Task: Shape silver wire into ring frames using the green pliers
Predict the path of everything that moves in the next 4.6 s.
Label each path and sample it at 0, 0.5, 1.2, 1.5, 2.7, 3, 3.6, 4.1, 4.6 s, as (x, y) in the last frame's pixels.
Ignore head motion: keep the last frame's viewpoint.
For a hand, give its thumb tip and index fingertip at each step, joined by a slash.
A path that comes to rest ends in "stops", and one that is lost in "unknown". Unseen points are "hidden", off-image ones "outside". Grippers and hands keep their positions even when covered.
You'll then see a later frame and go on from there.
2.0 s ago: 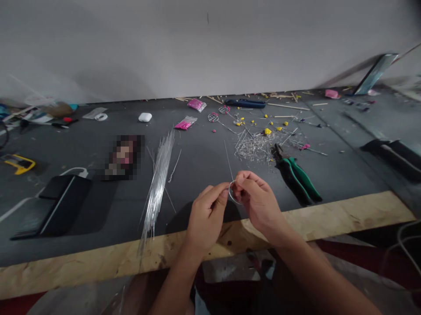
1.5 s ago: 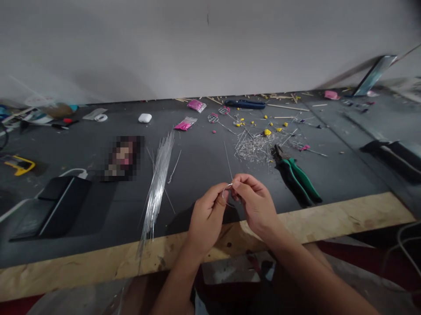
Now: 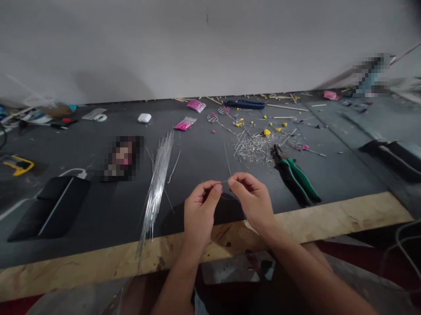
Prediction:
silver wire loop: (227, 190) (221, 193) (221, 193) (221, 193) (221, 195) (219, 196) (222, 200) (223, 201) (225, 198)
left hand: (218, 187)/(220, 184) (215, 186)/(215, 186) (213, 187)/(216, 186) (213, 188)/(216, 186) (213, 188)/(218, 191) (212, 189)/(215, 192) (218, 194)/(221, 201) (220, 196)/(223, 198) (218, 194)/(223, 195)
right hand: (230, 181)/(229, 184) (225, 185)/(223, 187) (223, 186)/(222, 188) (223, 187)/(222, 189) (228, 180)/(224, 188) (223, 188)/(222, 190) (227, 193)/(225, 195) (229, 194)/(228, 197) (229, 189)/(229, 192)

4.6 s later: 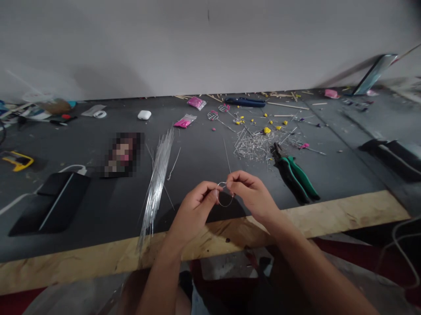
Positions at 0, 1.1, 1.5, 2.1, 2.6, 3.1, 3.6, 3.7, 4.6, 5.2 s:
left hand: (217, 191)/(223, 192) (222, 188)/(225, 185) (219, 189)/(223, 188) (218, 187)/(222, 187) (220, 193)/(224, 193) (207, 182)/(215, 185) (212, 188)/(215, 177) (214, 187)/(215, 175) (217, 184)/(219, 177) (217, 185)/(221, 177)
right hand: (229, 185)/(229, 189) (228, 187)/(227, 190) (225, 188)/(224, 191) (224, 187)/(223, 190) (225, 187)/(228, 194) (225, 188)/(224, 195) (221, 188)/(219, 194) (223, 186)/(221, 192) (223, 185)/(222, 190) (226, 181)/(226, 187)

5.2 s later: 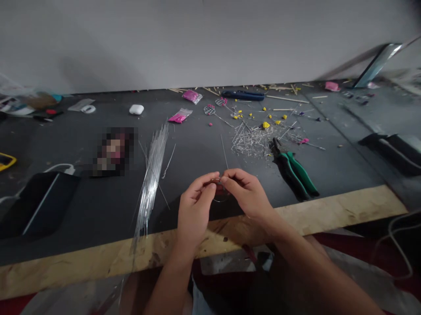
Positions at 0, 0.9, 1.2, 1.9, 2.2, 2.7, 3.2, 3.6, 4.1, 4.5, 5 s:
left hand: (213, 184)/(218, 175) (214, 184)/(214, 180) (211, 184)/(212, 181) (212, 184)/(213, 182) (210, 183)/(213, 184) (211, 183)/(215, 184) (213, 186)/(218, 186) (216, 190)/(223, 190) (213, 186)/(218, 187) (215, 187)/(219, 187) (214, 186)/(215, 184)
right hand: (222, 180)/(222, 185) (223, 180)/(222, 187) (222, 183)/(220, 188) (220, 184)/(217, 189) (218, 185)/(215, 190) (218, 185)/(215, 189) (219, 185)/(219, 191) (222, 189)/(222, 192) (219, 184)/(218, 190) (222, 185)/(221, 190) (222, 187)/(218, 189)

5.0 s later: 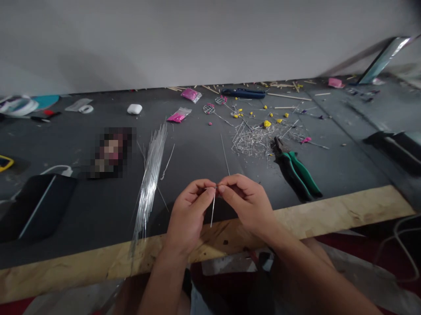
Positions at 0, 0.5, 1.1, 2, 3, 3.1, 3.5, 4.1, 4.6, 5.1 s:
left hand: (214, 189)/(214, 186) (216, 194)/(213, 190) (221, 199)/(216, 190) (226, 205)/(225, 204) (222, 198)/(220, 199) (222, 197)/(220, 199) (221, 195)/(221, 197) (222, 199)/(223, 198) (219, 196)/(221, 196) (219, 193)/(219, 193)

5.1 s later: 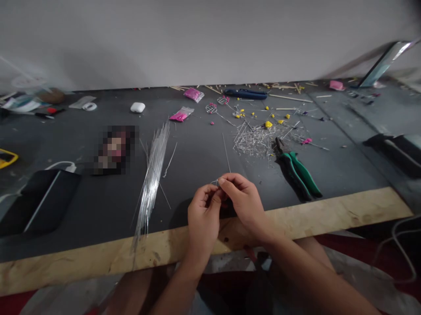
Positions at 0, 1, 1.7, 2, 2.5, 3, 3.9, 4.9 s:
silver wire loop: (218, 188) (216, 191) (217, 191) (220, 189) (220, 191) (219, 189) (220, 194) (221, 197)
right hand: (221, 181)/(220, 185) (220, 183)/(217, 188) (224, 186)/(220, 188) (225, 187)/(221, 189) (224, 189)/(220, 190) (223, 187)/(218, 189) (226, 189)/(217, 186) (223, 192)/(222, 188)

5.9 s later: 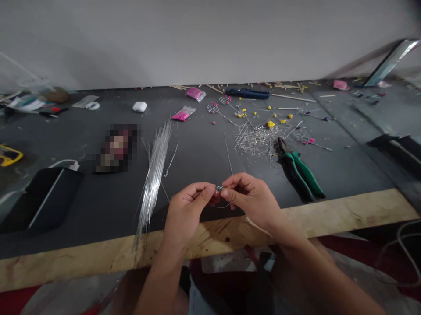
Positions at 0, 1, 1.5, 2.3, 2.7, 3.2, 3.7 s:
left hand: (213, 188)/(216, 189) (217, 192)/(220, 192) (213, 188)/(218, 193) (214, 188)/(217, 186) (214, 188)/(217, 185) (216, 191)/(220, 191) (218, 189)/(222, 195)

